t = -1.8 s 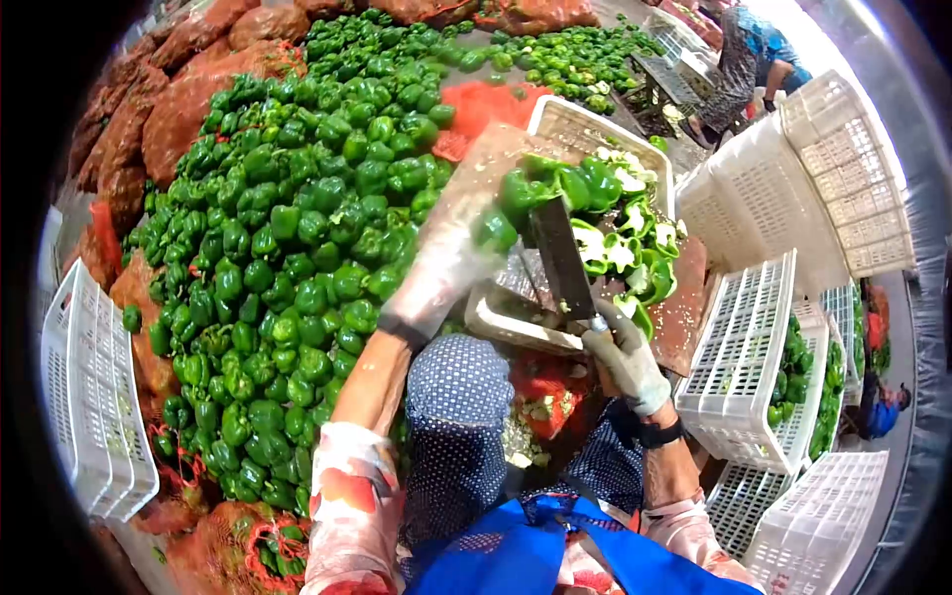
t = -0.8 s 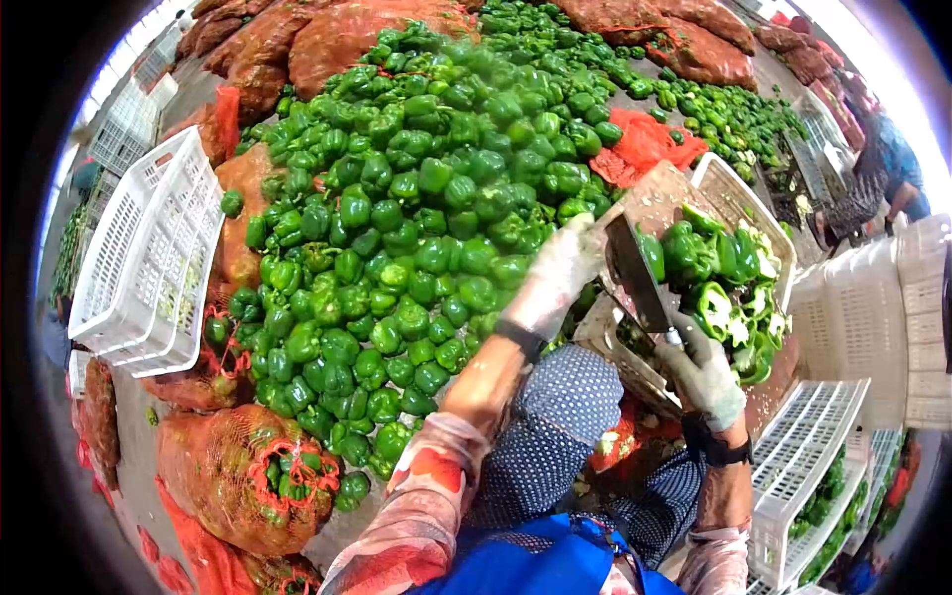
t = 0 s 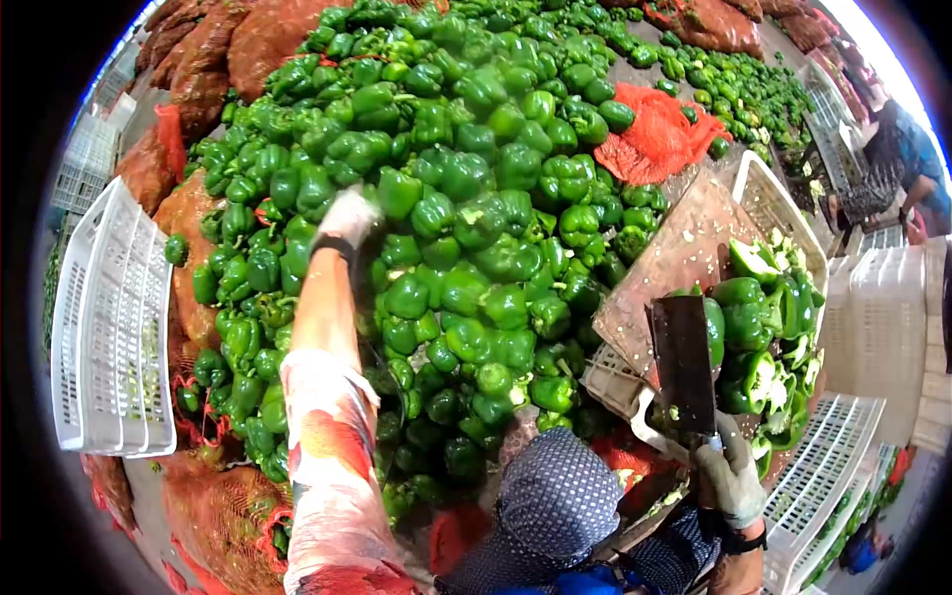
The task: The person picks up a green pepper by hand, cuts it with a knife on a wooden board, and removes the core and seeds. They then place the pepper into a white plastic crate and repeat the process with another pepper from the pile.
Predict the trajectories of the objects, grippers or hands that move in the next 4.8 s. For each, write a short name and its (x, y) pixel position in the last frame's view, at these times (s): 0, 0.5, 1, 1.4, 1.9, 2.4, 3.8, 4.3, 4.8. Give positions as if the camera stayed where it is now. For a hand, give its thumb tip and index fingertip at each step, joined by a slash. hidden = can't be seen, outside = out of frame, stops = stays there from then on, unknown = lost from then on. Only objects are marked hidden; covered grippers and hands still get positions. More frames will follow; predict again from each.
cleaver with wooden handle: (686, 379) (686, 375) (715, 423) (796, 445) (759, 361) (703, 373) (792, 493) (801, 499) (829, 514)
green bell pepper: hidden (395, 269) (641, 286) (700, 365) (702, 351) (743, 389) hidden hidden hidden
green bell pepper: hidden hidden hidden hidden hidden hidden (771, 430) (789, 458) (778, 458)
left hand: (376, 209)/(374, 194) (404, 293)/(387, 249) (636, 290)/(627, 221) (700, 363)/(689, 296) (703, 365)/(715, 322) (421, 325)/(413, 299) (788, 474)/(802, 409) (790, 488)/(803, 465) (784, 481)/(806, 445)
right hand: (703, 453)/(704, 412) (703, 458)/(706, 418) (716, 496)/(723, 454) (747, 551)/(785, 501) (748, 451)/(754, 408) (708, 448)/(713, 412) (754, 556)/(779, 528) (773, 542)/(784, 521) (797, 560)/(815, 536)

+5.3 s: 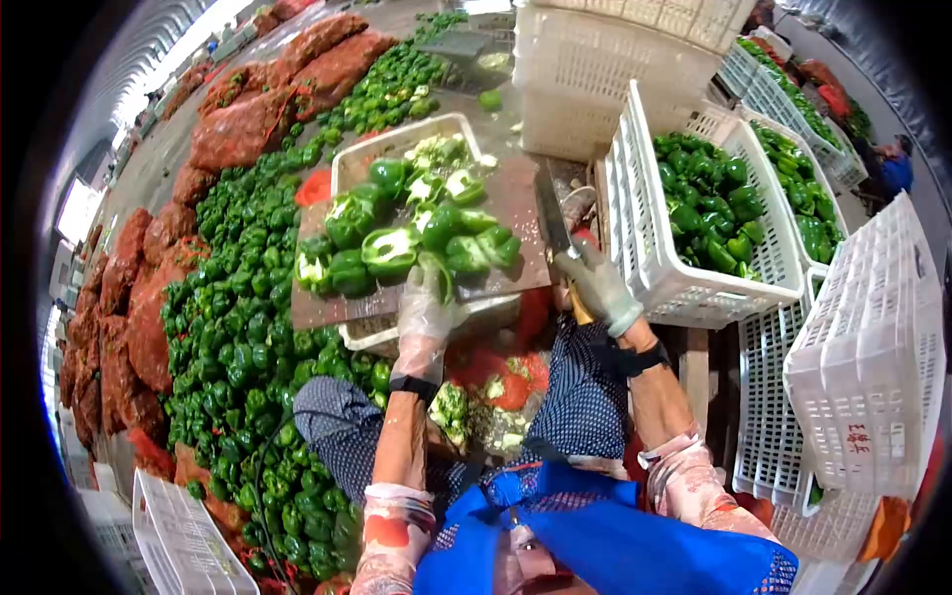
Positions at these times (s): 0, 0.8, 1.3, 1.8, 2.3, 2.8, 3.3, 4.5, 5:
cleaver with wooden handle: (553, 223) (526, 206) (513, 218) stops
green pepper half: (433, 275) (432, 274) (402, 279) (433, 360) (429, 371) (418, 407) (406, 424) (367, 420) (649, 219)
left hand: (459, 310)/(430, 254) (451, 307)/(428, 268) (409, 306)/(394, 275) (422, 374)/(425, 336) (430, 393)/(405, 344) (386, 440)/(415, 363) (368, 439)/(411, 370) (323, 392)/(358, 373) (377, 369)/(394, 361)
right hand: (558, 268)/(561, 244) (521, 237)/(526, 219) (444, 278)/(447, 252) (448, 358)/(436, 326) (449, 353)/(423, 357) (426, 438)/(406, 401) (404, 466)/(405, 423) (407, 465)/(410, 436) (647, 246)/(618, 228)

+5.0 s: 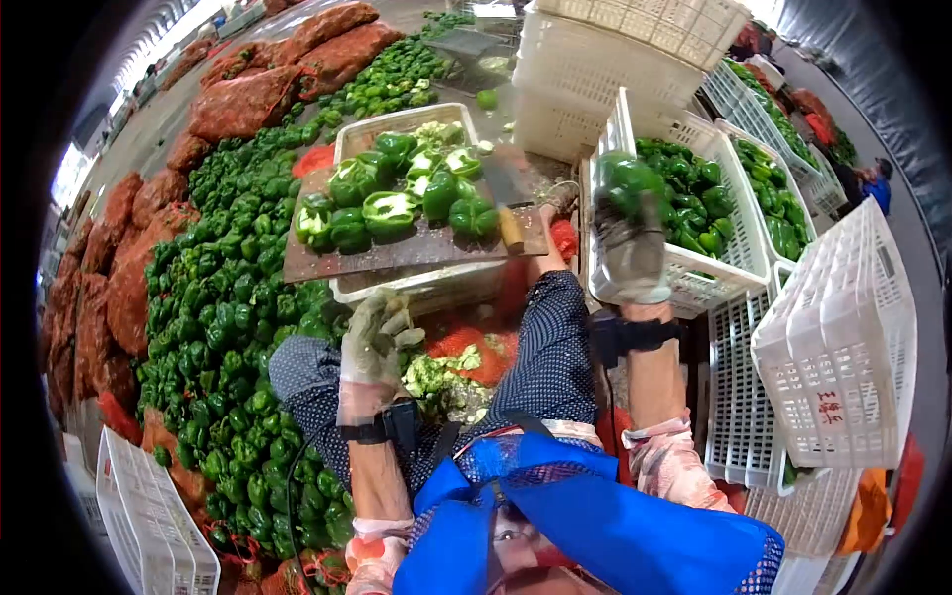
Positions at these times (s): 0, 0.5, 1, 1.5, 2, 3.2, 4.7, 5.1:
green bell pepper: (473, 217) (463, 217) (442, 249) (407, 277) (416, 287) (417, 294) (408, 298) hidden
left hand: (374, 298)/(390, 295) (401, 276)/(409, 273) (443, 242)/(436, 227) (397, 285)/(410, 260) (401, 284)/(403, 270) (421, 302)/(418, 267) (378, 293)/(412, 271) (386, 297)/(414, 284)
right hand: (625, 202)/(601, 188) (478, 239)/(472, 190) (467, 259)/(453, 213) (459, 252)/(466, 223) (423, 292)/(426, 262) (423, 324)/(410, 303) (438, 295)/(424, 289) (670, 188)/(650, 184)

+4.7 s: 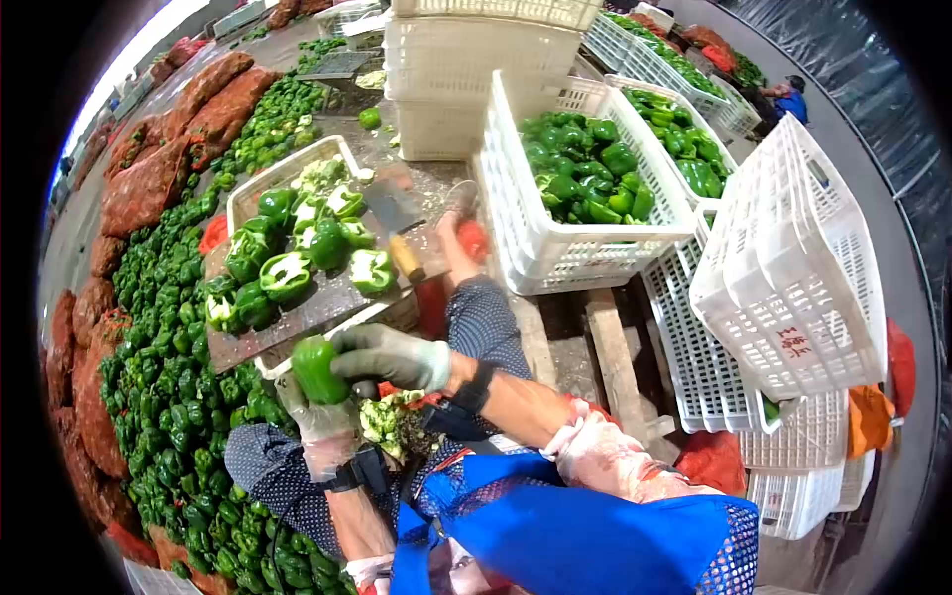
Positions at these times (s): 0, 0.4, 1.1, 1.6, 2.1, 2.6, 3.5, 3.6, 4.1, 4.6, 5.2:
green pepper half: (372, 272) (372, 272) (354, 330) (319, 373) (329, 395) (343, 395) (343, 405) (346, 400) (312, 415) (302, 375) (562, 136)
left hand: (287, 375)/(313, 341) (297, 375)/(322, 350) (313, 364)/(340, 344) (297, 372)/(311, 347) (310, 384)/(330, 349) (338, 388)/(345, 352) (358, 401)/(355, 384) (349, 396)/(353, 382) (286, 403)/(313, 378) (268, 401)/(292, 365) (270, 391)/(299, 353)
right hand: (335, 367)/(324, 360) (551, 172)/(526, 174) (355, 314)/(362, 304) (339, 381)/(333, 357) (339, 417)/(327, 387) (347, 428)/(343, 407) (360, 423)/(360, 395) (371, 409)/(366, 381) (341, 437)/(320, 410) (335, 382)/(321, 362) (552, 157)/(527, 156)

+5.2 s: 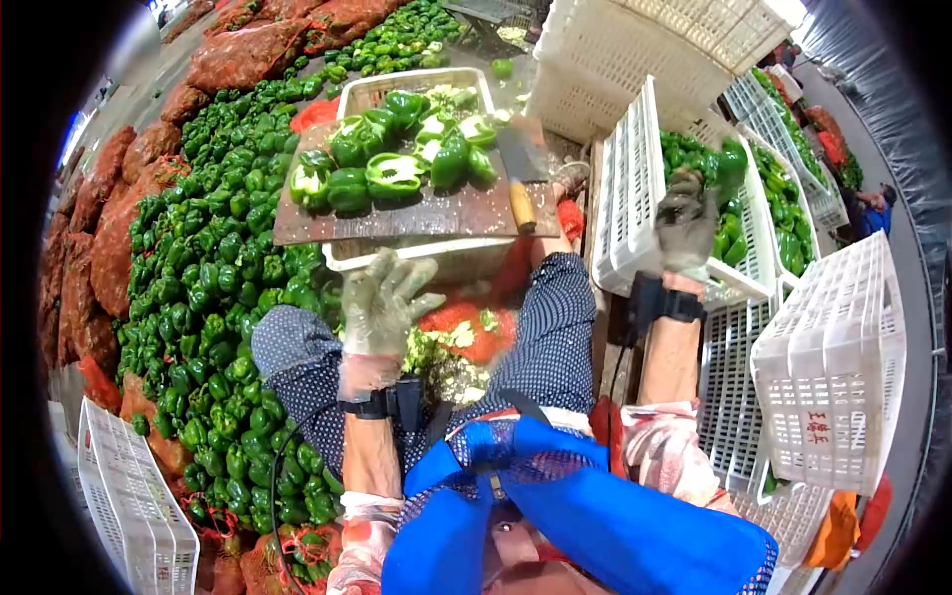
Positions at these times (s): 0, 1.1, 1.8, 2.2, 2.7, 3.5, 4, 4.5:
green pepper half: (480, 167) (408, 315) (387, 315) (395, 307) hidden hidden hidden hidden
green pepper half: (449, 161) (449, 161) (449, 161) (449, 161) (449, 161) (455, 212) (419, 304) (414, 322)
left hand: (356, 277)/(397, 252) (390, 287)/(402, 270) (367, 290)/(395, 270) (361, 294)/(389, 258) (380, 286)/(408, 266) (381, 276)/(414, 265) (377, 293)/(414, 278) (424, 327)/(416, 280)
right hand: (709, 180)/(689, 168) (409, 338)/(397, 304) (414, 344)/(409, 324) (408, 343)/(412, 318) (626, 189)/(609, 181) (470, 216)/(464, 196) (433, 335)/(412, 303) (428, 349)/(419, 307)

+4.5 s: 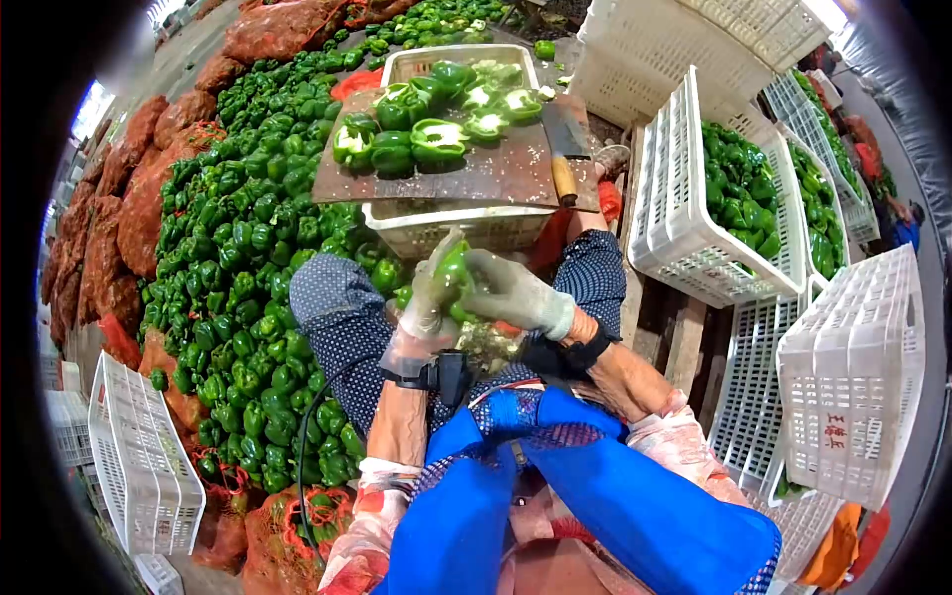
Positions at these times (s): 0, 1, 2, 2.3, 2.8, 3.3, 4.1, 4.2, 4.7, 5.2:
green pepper half: (452, 280) (436, 267) (738, 128) hidden hidden hidden hidden hidden hidden hidden
green pepper half: (486, 128) (486, 128) (486, 128) (486, 128) (479, 168) (442, 257) (445, 282) (447, 278) (450, 287) (440, 275)
left hand: (462, 284)/(457, 239) (415, 259)/(437, 237) (398, 239)/(454, 217) (420, 232)/(455, 219) (429, 223)/(443, 215) (422, 239)/(445, 224) (432, 262)/(460, 239) (438, 268)/(465, 242) (460, 276)/(470, 257) (415, 236)/(432, 232)
right hand: (465, 304)/(459, 264) (448, 276)/(454, 267) (727, 164)/(709, 148) (539, 130)/(543, 123) (470, 185)/(485, 168) (458, 281)/(446, 238) (444, 315)/(438, 267) (441, 313)/(440, 268) (444, 321)/(446, 289) (449, 294)/(458, 274)

